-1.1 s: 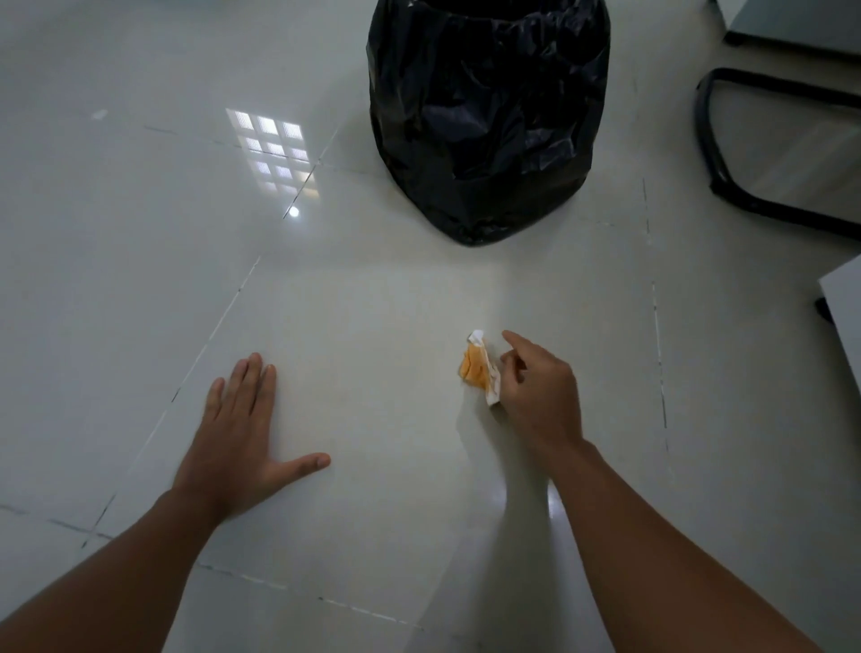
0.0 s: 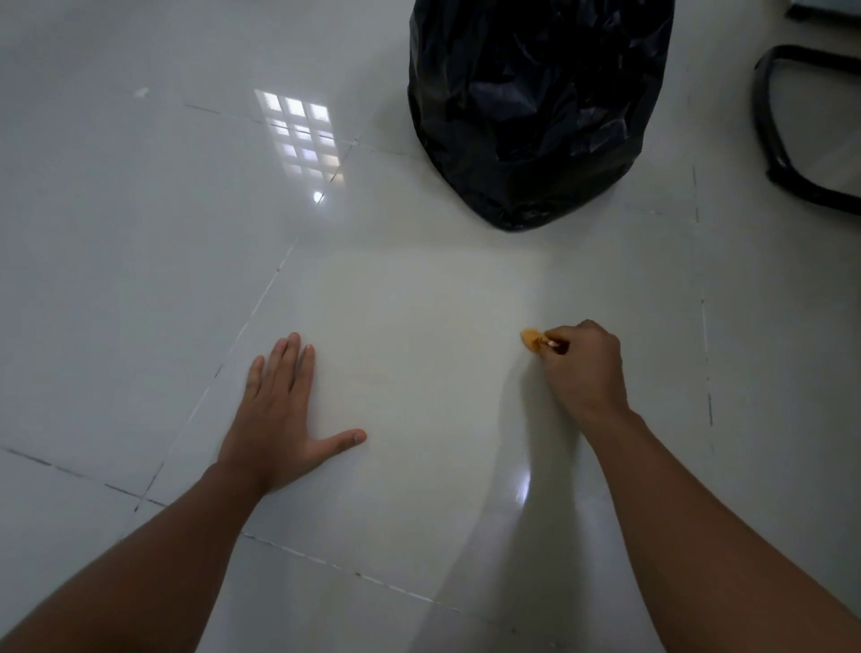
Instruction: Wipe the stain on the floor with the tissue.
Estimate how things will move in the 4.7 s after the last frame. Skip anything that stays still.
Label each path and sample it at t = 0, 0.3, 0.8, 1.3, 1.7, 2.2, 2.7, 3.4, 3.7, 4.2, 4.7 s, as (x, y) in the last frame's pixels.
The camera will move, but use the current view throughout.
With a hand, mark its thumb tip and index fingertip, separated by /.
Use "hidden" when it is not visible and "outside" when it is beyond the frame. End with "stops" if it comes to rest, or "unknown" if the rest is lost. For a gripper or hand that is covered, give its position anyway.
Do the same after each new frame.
orange-stained white tissue: (537, 341) (451, 331) (391, 338) (431, 347) (469, 314) (427, 379) (429, 373) (433, 345) (524, 429) (468, 457) (551, 340)
left hand: (360, 432)/(307, 354) (361, 442)/(304, 349) (360, 441)/(307, 352) (362, 438)/(306, 352) (358, 449)/(303, 346) (352, 458)/(299, 345) (354, 453)/(302, 353) (353, 454)/(302, 353) (354, 451)/(303, 355) stops
right hand: (544, 338)/(546, 341) (463, 335)/(455, 329) (394, 339)/(389, 337) (443, 348)/(437, 343) (473, 312)/(470, 317) (437, 381)/(432, 382) (451, 389)/(435, 374) (456, 359)/(435, 352) (542, 447)/(530, 437) (490, 471)/(473, 458) (558, 346)/(552, 339)

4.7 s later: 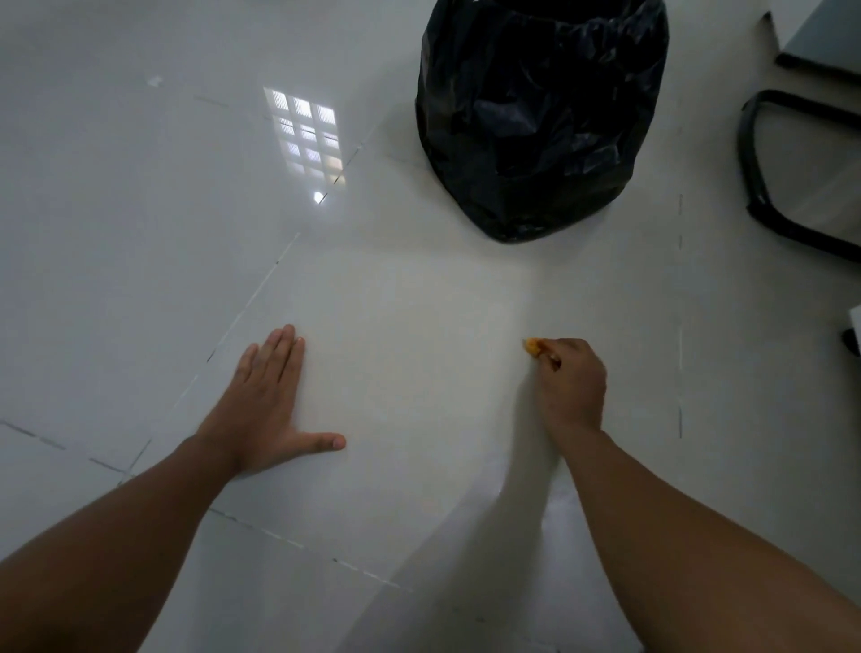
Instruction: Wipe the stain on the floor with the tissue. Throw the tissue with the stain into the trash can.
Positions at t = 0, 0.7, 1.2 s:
orange-stained white tissue: (535, 347) (481, 328) (592, 55)
left hand: (343, 436)/(295, 336) (377, 361)/(354, 308) (542, 82)/(529, 52)
right hand: (542, 354)/(536, 347) (494, 331)/(486, 330) (614, 60)/(598, 64)

